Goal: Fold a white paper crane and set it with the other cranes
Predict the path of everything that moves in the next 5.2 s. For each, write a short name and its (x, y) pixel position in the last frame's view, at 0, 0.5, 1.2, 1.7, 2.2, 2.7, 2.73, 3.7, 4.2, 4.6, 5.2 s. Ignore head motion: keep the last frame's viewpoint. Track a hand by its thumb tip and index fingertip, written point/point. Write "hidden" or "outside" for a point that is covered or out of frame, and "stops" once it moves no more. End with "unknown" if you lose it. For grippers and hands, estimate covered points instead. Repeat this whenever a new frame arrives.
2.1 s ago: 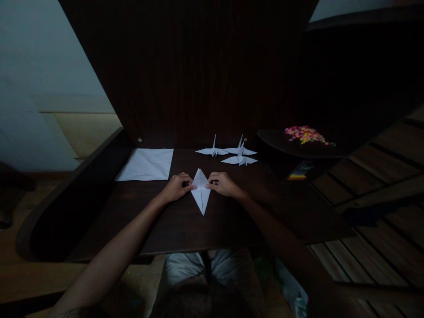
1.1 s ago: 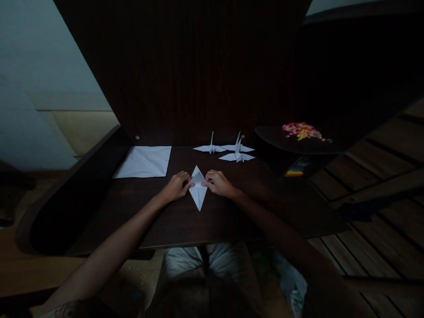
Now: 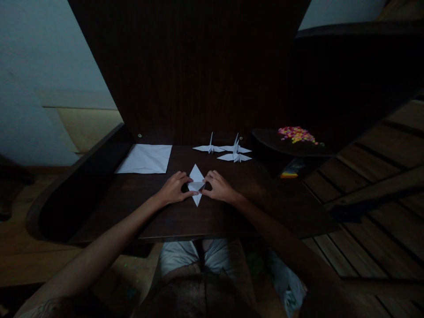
left hand: (197, 194)/(193, 184) (194, 199)/(195, 184) (194, 212)/(196, 185) (192, 208)/(198, 189) (197, 208)/(198, 187) (190, 196)/(197, 181) (190, 195)/(197, 180) (189, 181)/(192, 181) (189, 178)/(188, 173) (189, 176)/(190, 176) (192, 179)/(194, 178)
right hand: (199, 192)/(203, 184) (201, 195)/(201, 183) (203, 203)/(195, 191) (202, 209)/(193, 198) (204, 213)/(196, 206) (205, 196)/(198, 182) (205, 196)/(198, 183) (202, 181)/(198, 179) (202, 181)/(198, 169) (197, 181)/(199, 178) (198, 180)/(196, 176)

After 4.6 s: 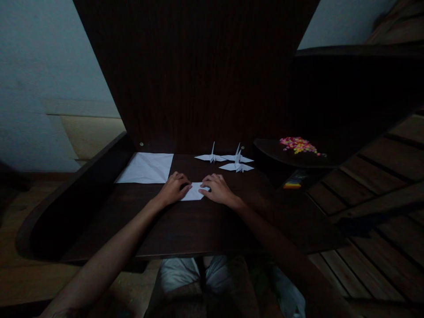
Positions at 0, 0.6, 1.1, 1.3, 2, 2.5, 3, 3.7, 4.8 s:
left hand: (191, 186)/(192, 186) (194, 190)/(196, 188) (194, 189)/(197, 189) (193, 191)/(198, 192) (193, 200)/(198, 192) (195, 202)/(196, 200) (195, 197)/(197, 195) (195, 199)/(198, 195) (192, 200)/(197, 191)
right hand: (199, 192)/(201, 189) (200, 190)/(198, 186) (202, 189)/(200, 188) (205, 190)/(199, 192) (207, 202)/(200, 188) (203, 205)/(199, 196) (202, 195)/(201, 187) (205, 192)/(202, 189) (202, 204)/(200, 196)

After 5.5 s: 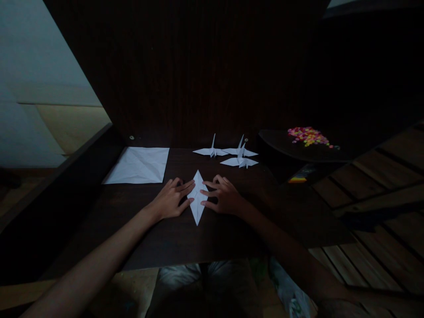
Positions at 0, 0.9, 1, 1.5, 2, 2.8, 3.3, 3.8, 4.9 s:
left hand: (192, 200)/(198, 184) (192, 206)/(196, 185) (192, 206)/(196, 185) (193, 198)/(198, 192) (194, 195)/(199, 182) (197, 197)/(202, 190) (197, 206)/(200, 204) unknown
right hand: (202, 205)/(200, 194) (203, 207)/(201, 193) (205, 207)/(200, 193) (202, 203)/(199, 198) (199, 200)/(201, 199) (200, 195)/(200, 195) (205, 206)/(201, 204) (207, 198)/(203, 198) (204, 188)/(207, 190)

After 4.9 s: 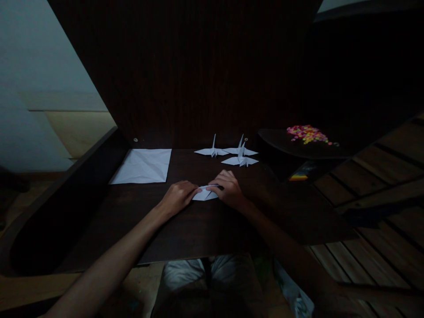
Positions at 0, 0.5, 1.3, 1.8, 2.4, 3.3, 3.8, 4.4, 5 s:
left hand: (201, 192)/(199, 192) (199, 191)/(198, 191) (198, 192)/(199, 190) (198, 188)/(197, 188) (203, 191)/(201, 184) (199, 183)/(201, 182) (205, 193)/(200, 183) (210, 199)/(201, 189) (207, 194)/(197, 183)
right hand: (206, 186)/(209, 188) (209, 186)/(212, 188) (210, 183)/(211, 185) (227, 171)/(227, 157) (205, 186)/(203, 183) (206, 186)/(206, 181) (203, 187)/(204, 184) (206, 183)/(209, 189) (207, 184)/(206, 181)

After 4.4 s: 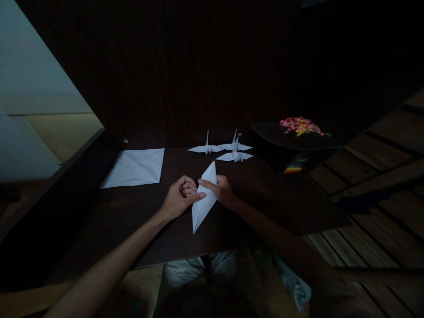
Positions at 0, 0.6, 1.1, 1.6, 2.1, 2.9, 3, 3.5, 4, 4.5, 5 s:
partly folded white paper crane: (205, 195) (202, 190) (198, 189) (198, 185) (200, 182) (201, 185) (201, 186) (202, 187) (207, 187) (201, 182) (205, 175)
left hand: (205, 197)/(195, 188) (201, 192)/(191, 182) (198, 187)/(189, 183) (196, 186)/(189, 175) (197, 186)/(195, 177) (205, 198)/(201, 177) (205, 198)/(203, 179) (204, 197)/(205, 180) (207, 207)/(209, 184) (204, 193)/(205, 185) (203, 190)/(206, 181)
right hand: (200, 182)/(204, 187) (201, 182)/(200, 179) (199, 184)/(201, 180) (198, 185)/(204, 179) (199, 185)/(202, 178) (200, 182)/(201, 173) (198, 183)/(202, 170) (202, 177)/(211, 170) (208, 172)/(212, 175) (205, 176)/(216, 165) (209, 172)/(220, 165)

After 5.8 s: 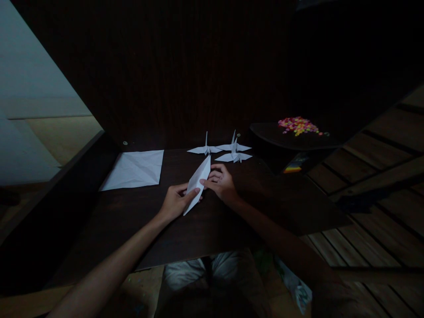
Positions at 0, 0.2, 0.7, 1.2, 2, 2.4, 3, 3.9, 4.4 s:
left hand: (201, 191)/(202, 188) (201, 191)/(203, 192) (195, 185)/(202, 188) (202, 194)/(199, 179) (201, 197)/(200, 178) (190, 192)/(196, 175) (194, 188)/(198, 178) (191, 188)/(196, 175) (190, 185)/(198, 187)
right hand: (201, 181)/(211, 169) (201, 182)/(212, 169) (200, 183)/(211, 175) (207, 172)/(212, 174) (212, 168)/(216, 164) (208, 172)/(212, 166) (209, 175)/(209, 168) (213, 175)/(209, 174) (213, 176)/(210, 177)

